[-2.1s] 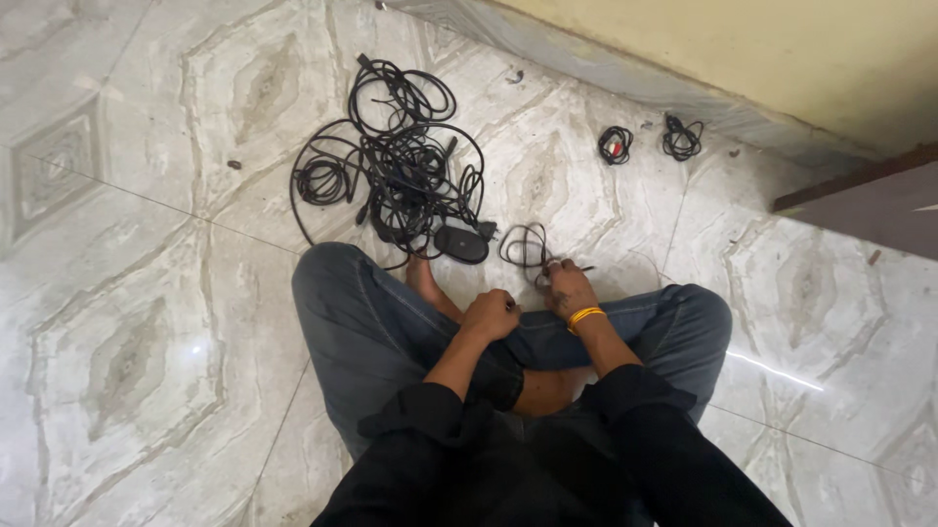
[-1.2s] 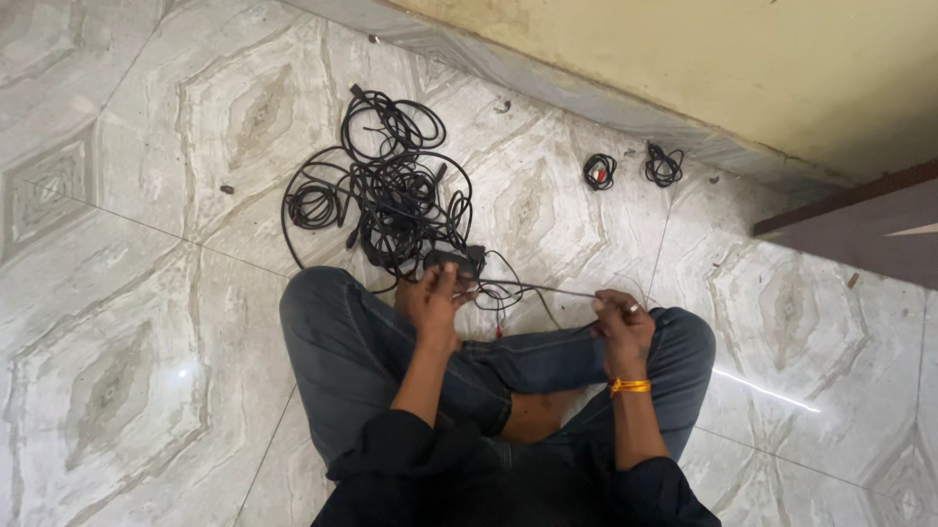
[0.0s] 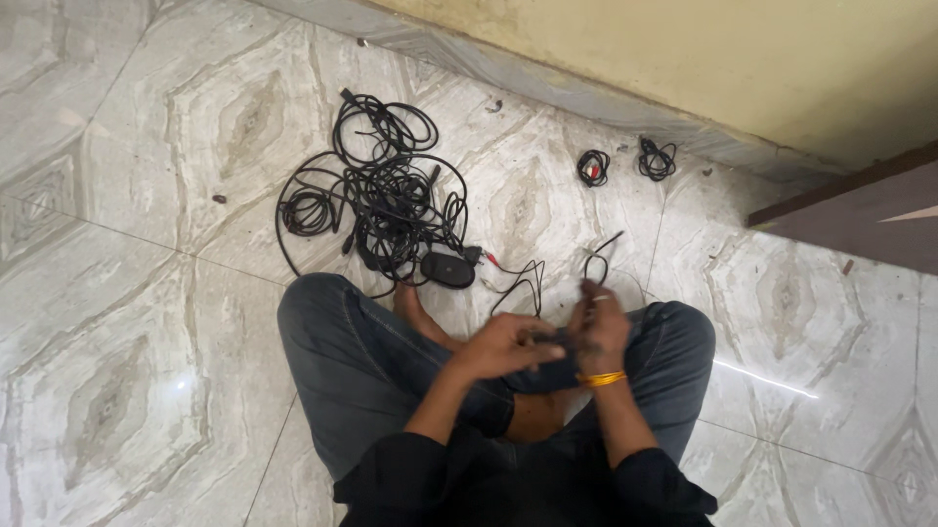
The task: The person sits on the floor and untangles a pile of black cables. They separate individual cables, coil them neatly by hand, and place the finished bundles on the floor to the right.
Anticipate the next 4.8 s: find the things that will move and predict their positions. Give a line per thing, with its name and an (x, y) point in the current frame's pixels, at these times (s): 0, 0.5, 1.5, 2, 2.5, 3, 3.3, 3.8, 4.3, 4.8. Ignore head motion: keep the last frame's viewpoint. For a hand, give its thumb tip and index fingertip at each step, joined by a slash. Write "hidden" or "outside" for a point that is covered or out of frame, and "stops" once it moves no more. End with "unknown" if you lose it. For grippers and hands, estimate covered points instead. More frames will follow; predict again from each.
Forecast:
thin black audio cable with red and white plugs: (542, 293) (529, 279) (521, 276) (516, 290) (509, 288) (509, 290) (512, 292) (514, 294) stops
left hand: (557, 356)/(551, 343) (388, 268)/(406, 275) (465, 280)/(462, 269) (517, 336)/(512, 325) (512, 313)/(500, 299) (530, 348)/(532, 335) (515, 340)/(512, 330) (533, 327)/(539, 304) (515, 322)/(521, 316) (497, 317)/(497, 305)
right hand: (586, 294)/(585, 280) (648, 304)/(646, 291) (588, 292)/(579, 296) (523, 315)/(531, 329) (519, 341)/(528, 364) (562, 295)/(542, 285) (514, 316)/(527, 331) (546, 313)/(553, 346) (541, 305)/(517, 312) (547, 298)/(534, 311)

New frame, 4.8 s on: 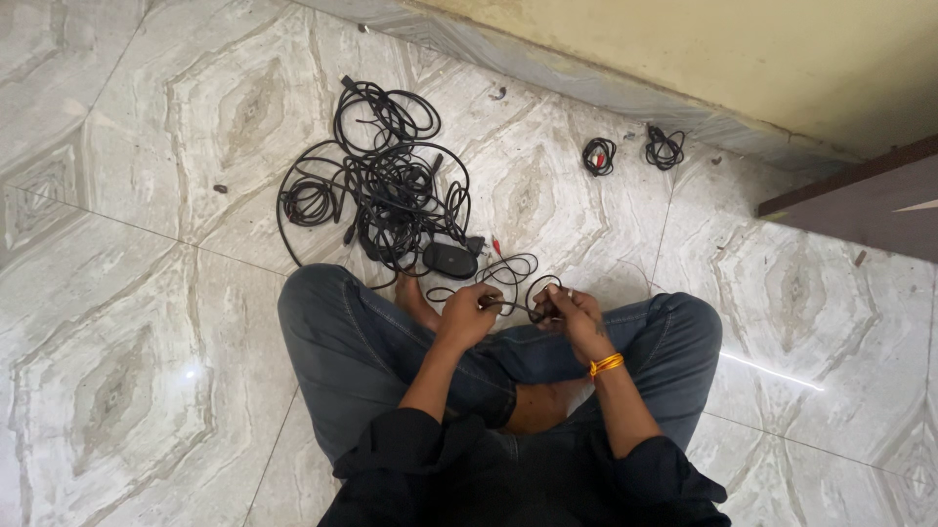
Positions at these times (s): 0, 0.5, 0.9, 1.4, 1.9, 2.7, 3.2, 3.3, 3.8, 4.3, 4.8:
left hand: (500, 308)/(500, 295) (502, 314)/(503, 301) (517, 315)/(526, 293) (515, 305)/(516, 291) (487, 277)/(485, 267) (519, 306)/(519, 273) (509, 303)/(516, 286) (506, 301)/(515, 284) (519, 296)/(519, 289) stops
right hand: (551, 288)/(538, 302) (536, 305)/(531, 334) (536, 290)/(521, 306) (557, 286)/(545, 302) (525, 307)/(520, 330) (543, 290)/(530, 303) (538, 289)/(523, 314) (535, 295)/(520, 315) (548, 297)/(535, 305) (549, 295)/(531, 310) (556, 296)/(543, 299)

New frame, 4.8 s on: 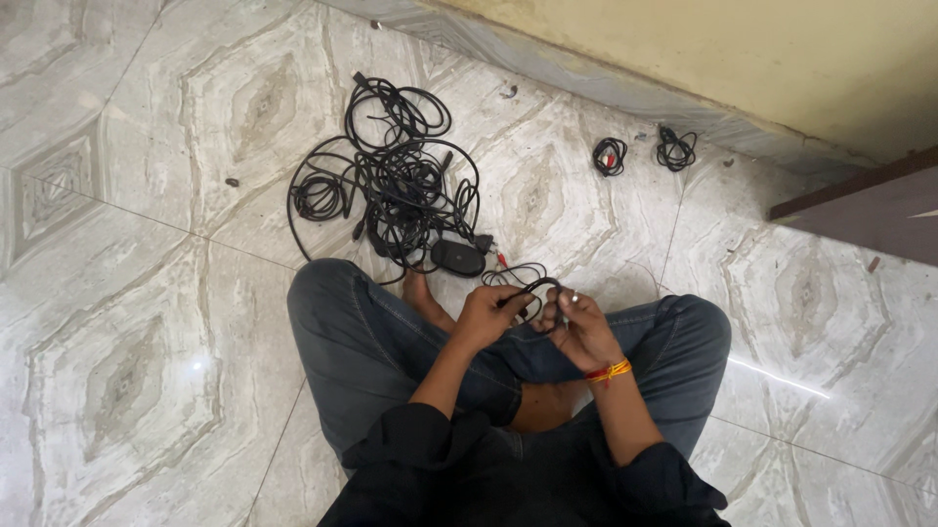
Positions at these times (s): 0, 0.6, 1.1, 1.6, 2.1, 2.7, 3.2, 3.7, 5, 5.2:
thin black audio cable with red and white plugs: (535, 297) (559, 286) (540, 282) (531, 288) (553, 292) (549, 283) (548, 287) (535, 310) stops
left hand: (526, 299)/(531, 295) (542, 318)/(541, 308) (539, 338)/(538, 323) (518, 312)/(522, 304) (516, 297)/(526, 277) (543, 331)/(546, 317) (533, 340)/(532, 330) (528, 310)/(525, 295) (524, 311)/(530, 287) (530, 311)/(534, 290)
right hand: (564, 296)/(551, 299) (605, 278)/(596, 258) (537, 294)/(540, 269) (539, 303)/(544, 306) (597, 291)/(578, 299) (574, 286)/(565, 281) (539, 300)/(550, 287) (545, 292)/(535, 323) (535, 308)/(528, 315) (541, 301)/(531, 303)

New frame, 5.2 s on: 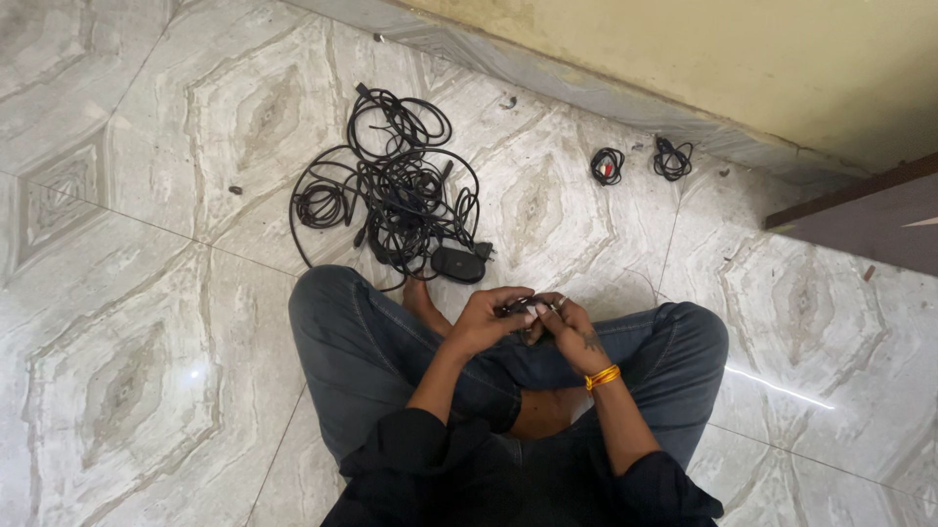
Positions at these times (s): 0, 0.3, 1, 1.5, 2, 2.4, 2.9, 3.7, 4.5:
thin black audio cable with red and white plugs: (531, 313) (526, 318) (537, 315) (538, 312) (539, 312) (542, 312) (587, 285) (537, 304) (566, 290)
left hand: (528, 317)/(531, 296) (523, 300)/(531, 293) (531, 302)/(541, 293) (536, 312)/(543, 285) (526, 309)/(536, 290) (528, 310)/(537, 294) (536, 316)/(546, 303) (529, 326)/(529, 312) (535, 348)/(538, 339)
right hand: (538, 306)/(529, 309) (535, 312)/(527, 321) (554, 290)/(543, 322) (566, 288)/(551, 312) (569, 287)/(540, 311) (564, 293)/(553, 319) (629, 282)/(611, 273) (534, 307)/(535, 323) (541, 299)/(539, 293)

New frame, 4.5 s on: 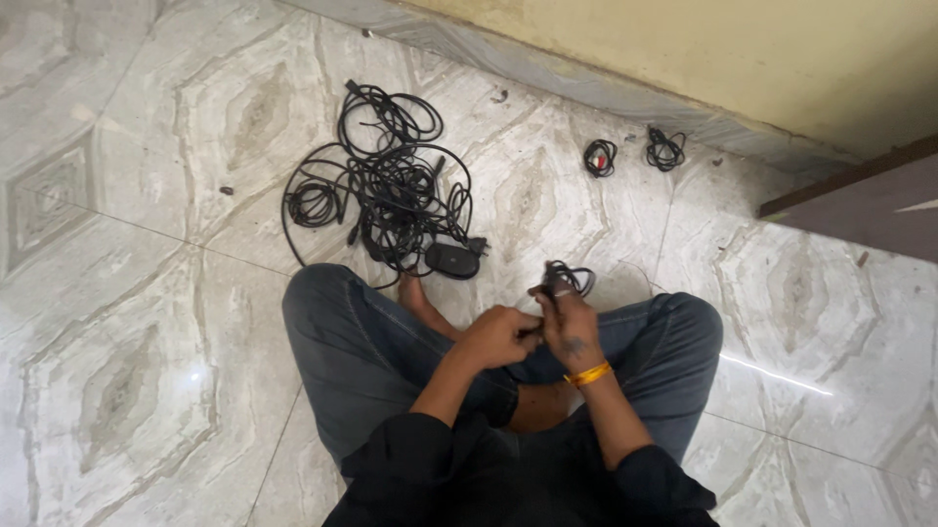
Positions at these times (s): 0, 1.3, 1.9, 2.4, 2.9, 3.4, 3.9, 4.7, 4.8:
thin black audio cable with red and white plugs: (566, 284) (563, 292) (547, 298) (540, 300) (539, 295) (546, 296) (541, 298) (538, 289) (540, 290)
left hand: (535, 343)/(538, 334) (517, 300)/(515, 288) (527, 305)/(529, 300) (517, 302)/(523, 296) (513, 291)/(521, 284) (535, 319)/(542, 290) (516, 331)/(530, 315) (518, 314)/(528, 297) (521, 315)/(530, 300)
right hand: (541, 294)/(539, 287) (599, 275)/(575, 284) (576, 281)/(561, 302) (547, 287)/(539, 306) (544, 285)/(554, 298) (546, 286)/(556, 298) (537, 294)/(548, 307) (546, 294)/(547, 300) (550, 295)/(548, 296)

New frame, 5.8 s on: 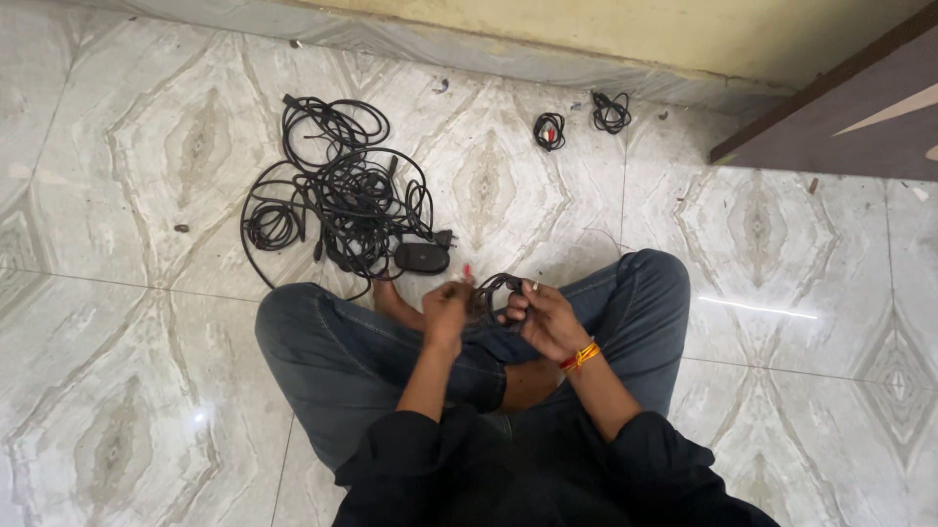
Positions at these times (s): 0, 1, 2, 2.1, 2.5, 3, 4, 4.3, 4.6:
left hand: (467, 278)/(474, 287) (490, 288)/(482, 281) (492, 300)/(498, 284) (489, 298)/(493, 286) (453, 274)/(460, 270) (479, 278)/(481, 281) (485, 282)/(486, 282) (510, 302)/(503, 290) (500, 303)/(489, 271)
right hand: (527, 283)/(523, 292) (517, 285)/(519, 278) (517, 291)/(515, 287) (516, 288)/(515, 285) (509, 286)/(512, 262) (521, 288)/(516, 270) (518, 292)/(513, 275) (525, 288)/(522, 270) (516, 290)/(513, 271)

